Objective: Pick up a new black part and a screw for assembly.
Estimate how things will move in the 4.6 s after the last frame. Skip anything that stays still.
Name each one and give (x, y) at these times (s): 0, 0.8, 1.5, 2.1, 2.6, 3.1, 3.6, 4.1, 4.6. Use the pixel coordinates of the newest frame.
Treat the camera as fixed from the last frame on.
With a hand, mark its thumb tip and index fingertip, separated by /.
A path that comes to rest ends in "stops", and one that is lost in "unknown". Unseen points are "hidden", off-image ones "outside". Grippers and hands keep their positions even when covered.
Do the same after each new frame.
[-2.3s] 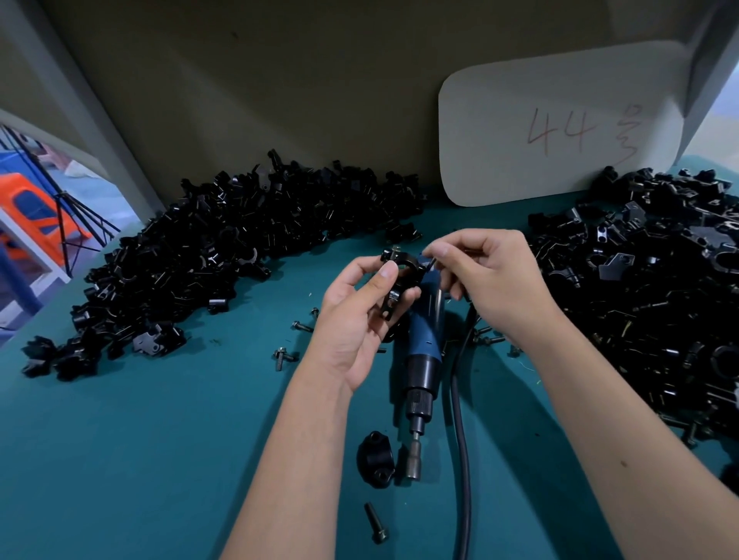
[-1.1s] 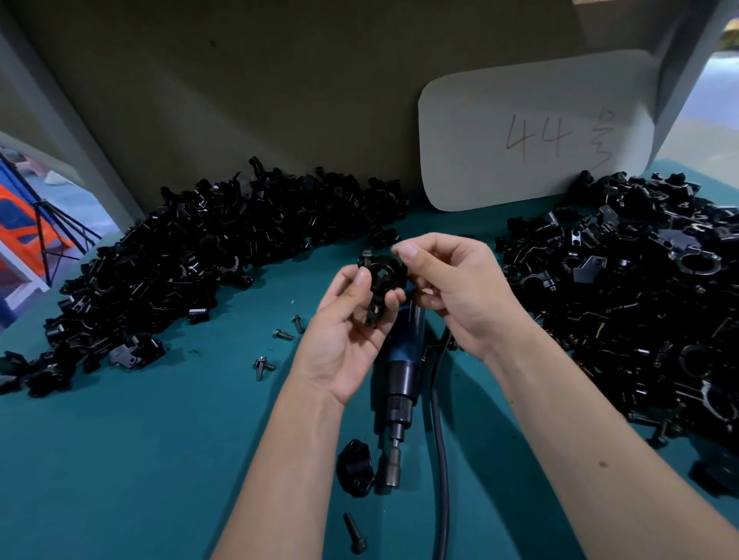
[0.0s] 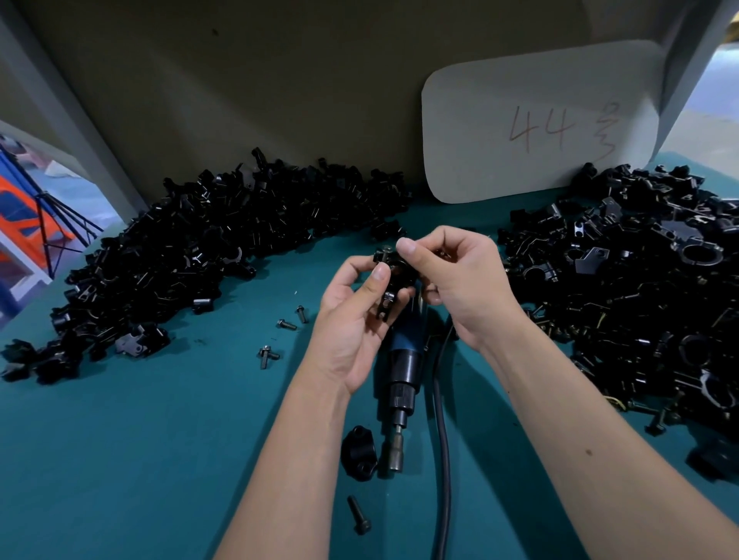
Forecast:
black ring clamp assembly: (394, 275) (396, 266) (398, 268) (389, 263) (383, 265) (381, 263) (386, 266) (386, 266) (370, 283)
left hand: (389, 270)/(385, 269) (399, 268)/(389, 266) (404, 275)/(392, 270) (398, 270)/(384, 261) (379, 264)/(377, 261) (375, 261)/(372, 263) (382, 264)/(378, 264) (379, 266)/(374, 266) (366, 246)/(384, 259)
right hand: (398, 242)/(413, 258) (396, 241)/(397, 240) (394, 244)/(401, 255) (391, 250)/(388, 243) (402, 238)/(389, 239) (396, 238)/(391, 242) (396, 236)/(400, 246) (393, 243)/(396, 249) (365, 276)/(375, 250)

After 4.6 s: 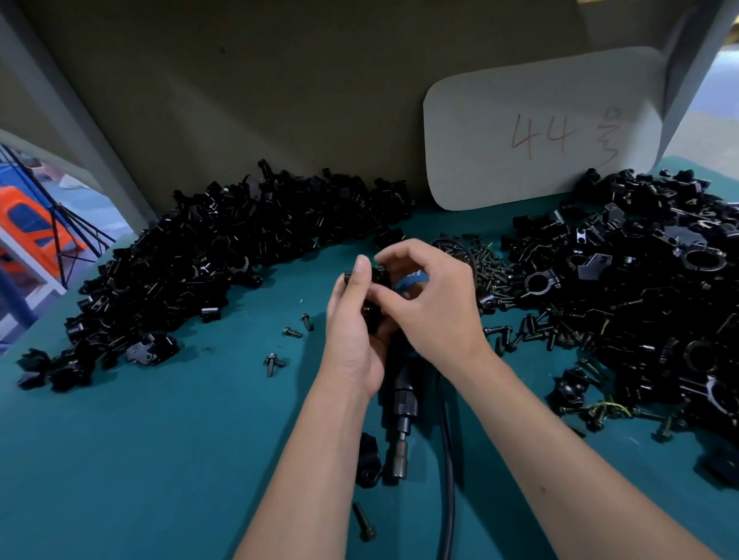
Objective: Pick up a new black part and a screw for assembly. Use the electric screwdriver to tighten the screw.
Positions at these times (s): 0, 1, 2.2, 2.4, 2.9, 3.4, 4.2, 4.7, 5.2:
blue electric screwdriver: (406, 364) (406, 364) (535, 224) (548, 224) (547, 234) (547, 237) (546, 237) (539, 237) (539, 241)
black ring clamp assembly: (373, 291) (365, 290) (383, 335) (364, 305) (389, 337) stops
left hand: (369, 256)/(387, 268) (361, 266)/(368, 279) (397, 314)/(398, 325) (373, 291)/(377, 300) (398, 320)/(385, 335) (401, 325)/(385, 332) (402, 324)/(387, 332) (399, 325)/(381, 335) (394, 324)/(381, 332)
right hand: (368, 285)/(378, 259) (361, 282)/(379, 268) (545, 170)/(540, 190) (543, 166)/(552, 182) (533, 185)/(551, 197) (528, 199)/(550, 211) (529, 199)/(551, 212) (518, 201)/(540, 212) (517, 208)/(543, 212)

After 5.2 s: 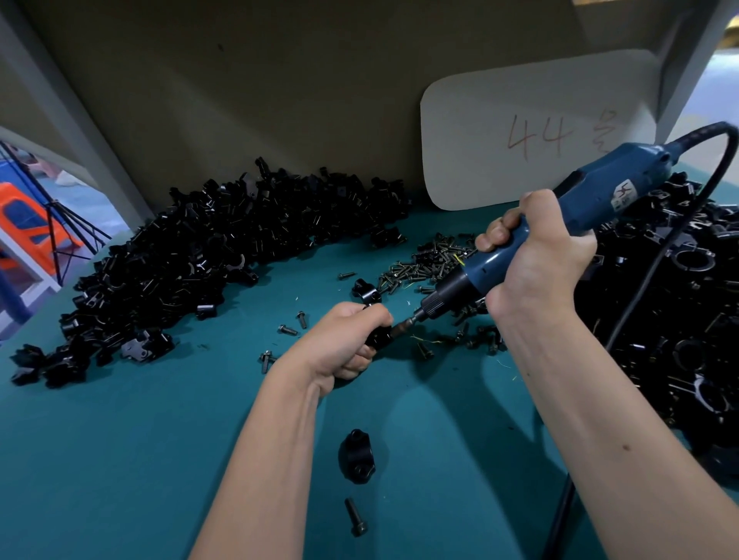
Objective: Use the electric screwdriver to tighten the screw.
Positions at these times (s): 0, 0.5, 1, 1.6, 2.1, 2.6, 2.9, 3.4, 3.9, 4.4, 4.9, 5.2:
blue electric screwdriver: (529, 239) (537, 245) (563, 223) (566, 219) (562, 226) (559, 229) (556, 229) (553, 231) (551, 232) (542, 237) (536, 238) (534, 241)
black ring clamp assembly: (379, 335) (384, 333) (394, 342) (392, 319) (387, 314) (388, 318) (390, 320) stops
left hand: (389, 322)/(376, 330) (397, 321)/(381, 328) (416, 324)/(397, 336) (435, 332)/(397, 332) (416, 316)/(416, 312) (409, 323)/(404, 334) (411, 324)/(405, 330) (408, 328)/(401, 330) (410, 327)/(401, 330) (410, 327)/(399, 331) (410, 329)/(400, 332) (407, 326)/(396, 326)
right hand: (510, 208)/(535, 212) (521, 211)/(545, 221) (580, 151)/(577, 175) (573, 151)/(576, 179) (569, 169)/(574, 191) (569, 170)/(571, 195) (565, 174)/(569, 199) (558, 181)/(567, 203) (552, 183)/(561, 202) (540, 190)/(552, 207) (535, 191)/(548, 210) (534, 196)/(546, 211)

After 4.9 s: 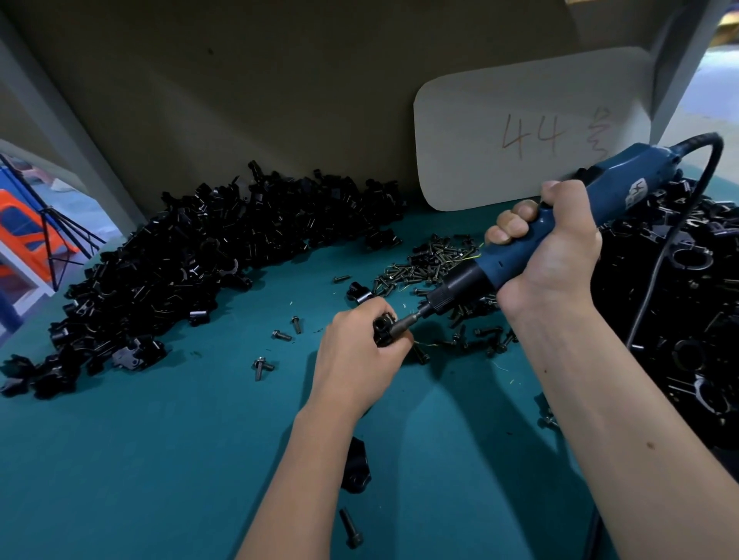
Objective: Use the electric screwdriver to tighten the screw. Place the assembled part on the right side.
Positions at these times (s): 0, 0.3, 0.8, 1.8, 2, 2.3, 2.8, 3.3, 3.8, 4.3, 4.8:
blue electric screwdriver: (531, 239) (529, 242) (556, 238) (441, 296) (423, 298) (420, 295) (520, 255) (527, 246) (480, 261) (400, 322) (407, 335)
black ring clamp assembly: (385, 330) (383, 329) (390, 320) (337, 295) (337, 296) (340, 295) (366, 334) (379, 338) (320, 307) (331, 300) (386, 283)
left hand: (405, 333)/(396, 336) (403, 329)/(391, 330) (418, 319)/(406, 326) (314, 279)/(333, 283) (318, 276)/(332, 285) (321, 273)/(335, 283) (348, 292)/(364, 314) (356, 318)/(372, 324) (290, 280)/(306, 299) (316, 275)/(325, 297) (371, 261)/(391, 271)
right hand: (529, 191)/(543, 210) (528, 196)/(541, 211) (575, 171)/(575, 197) (417, 248)/(435, 250) (397, 271)/(416, 258) (400, 266)/(415, 250) (515, 207)/(536, 223) (529, 204)/(552, 216) (467, 203)/(485, 213) (378, 301)/(418, 287) (386, 254)/(390, 262)

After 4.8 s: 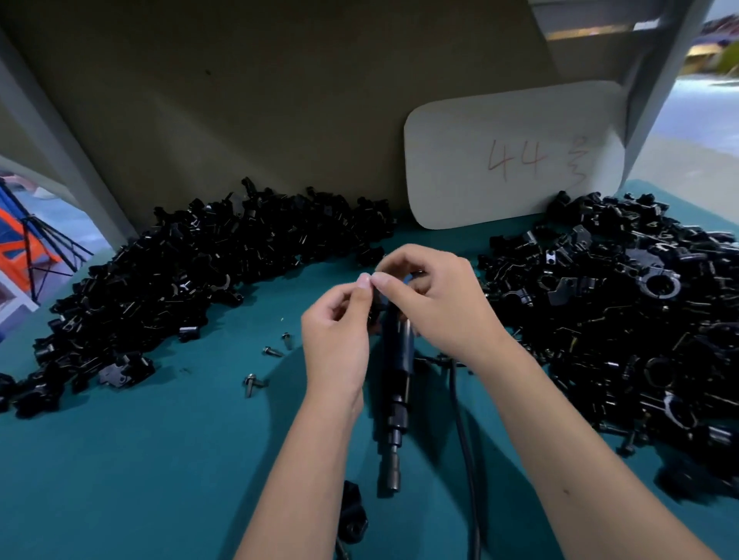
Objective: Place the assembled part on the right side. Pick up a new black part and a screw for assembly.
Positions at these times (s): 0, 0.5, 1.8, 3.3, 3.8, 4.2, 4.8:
black ring clamp assembly: (376, 303) (631, 223) hidden hidden hidden hidden hidden
black clamp body: hidden hidden hidden (321, 294) (353, 295) (358, 306) (356, 306)
small black clamp half: (353, 313) (353, 313) (362, 283) (400, 257) (368, 275) (365, 282) (367, 290)
left hand: (362, 280)/(381, 290) (662, 223)/(631, 210) (352, 271)/(353, 270) (331, 293)/(324, 279) (360, 298)/(356, 273) (359, 297)/(371, 283) (357, 295)/(370, 287)
right hand: (376, 274)/(380, 282) (648, 186)/(656, 212) (362, 293)/(351, 265) (393, 277)/(399, 252) (374, 291)/(372, 267) (373, 289)/(374, 277) (370, 298)/(369, 281)

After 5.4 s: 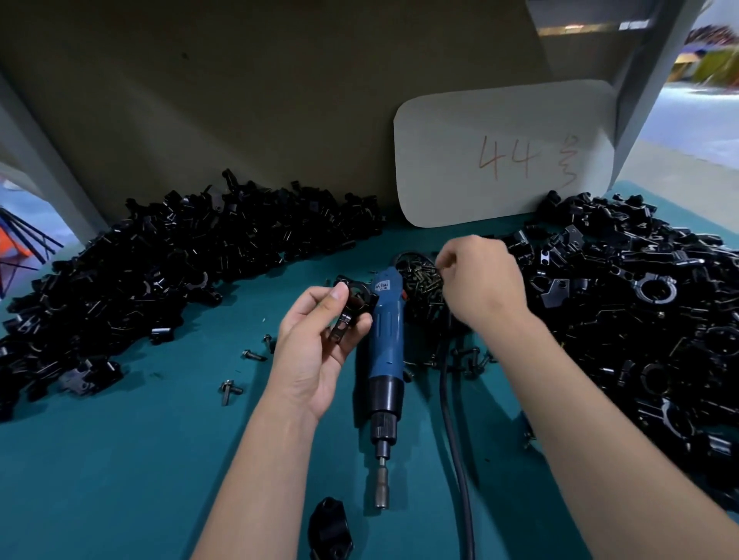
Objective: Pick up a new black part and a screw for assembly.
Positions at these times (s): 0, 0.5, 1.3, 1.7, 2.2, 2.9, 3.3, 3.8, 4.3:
black clamp body: (349, 305) (352, 305) (354, 306) (359, 302) (366, 298) (380, 302) (379, 301) (378, 299) (371, 298)
small black clamp half: (360, 293) (365, 294) (365, 295) (369, 290) (372, 285) (383, 291) (383, 290) (380, 290) (373, 288)
small metal screw: hidden hidden hidden (409, 257) (390, 275) (395, 296) (395, 295) (392, 287) (382, 293)
left hand: (350, 291)/(345, 305) (351, 290)/(349, 302) (355, 289)/(354, 299) (356, 292)/(355, 291) (368, 297)/(363, 287) (391, 309)/(379, 295) (390, 307)/(378, 295) (387, 303)/(376, 296) (381, 305)/(372, 297)
right hand: (461, 273)/(442, 270) (461, 272)/(462, 278) (425, 295)/(441, 286) (414, 246)/(414, 256) (392, 267)/(390, 271) (388, 255)/(407, 293) (389, 252)/(408, 293) (411, 242)/(390, 277) (386, 284)/(389, 295)

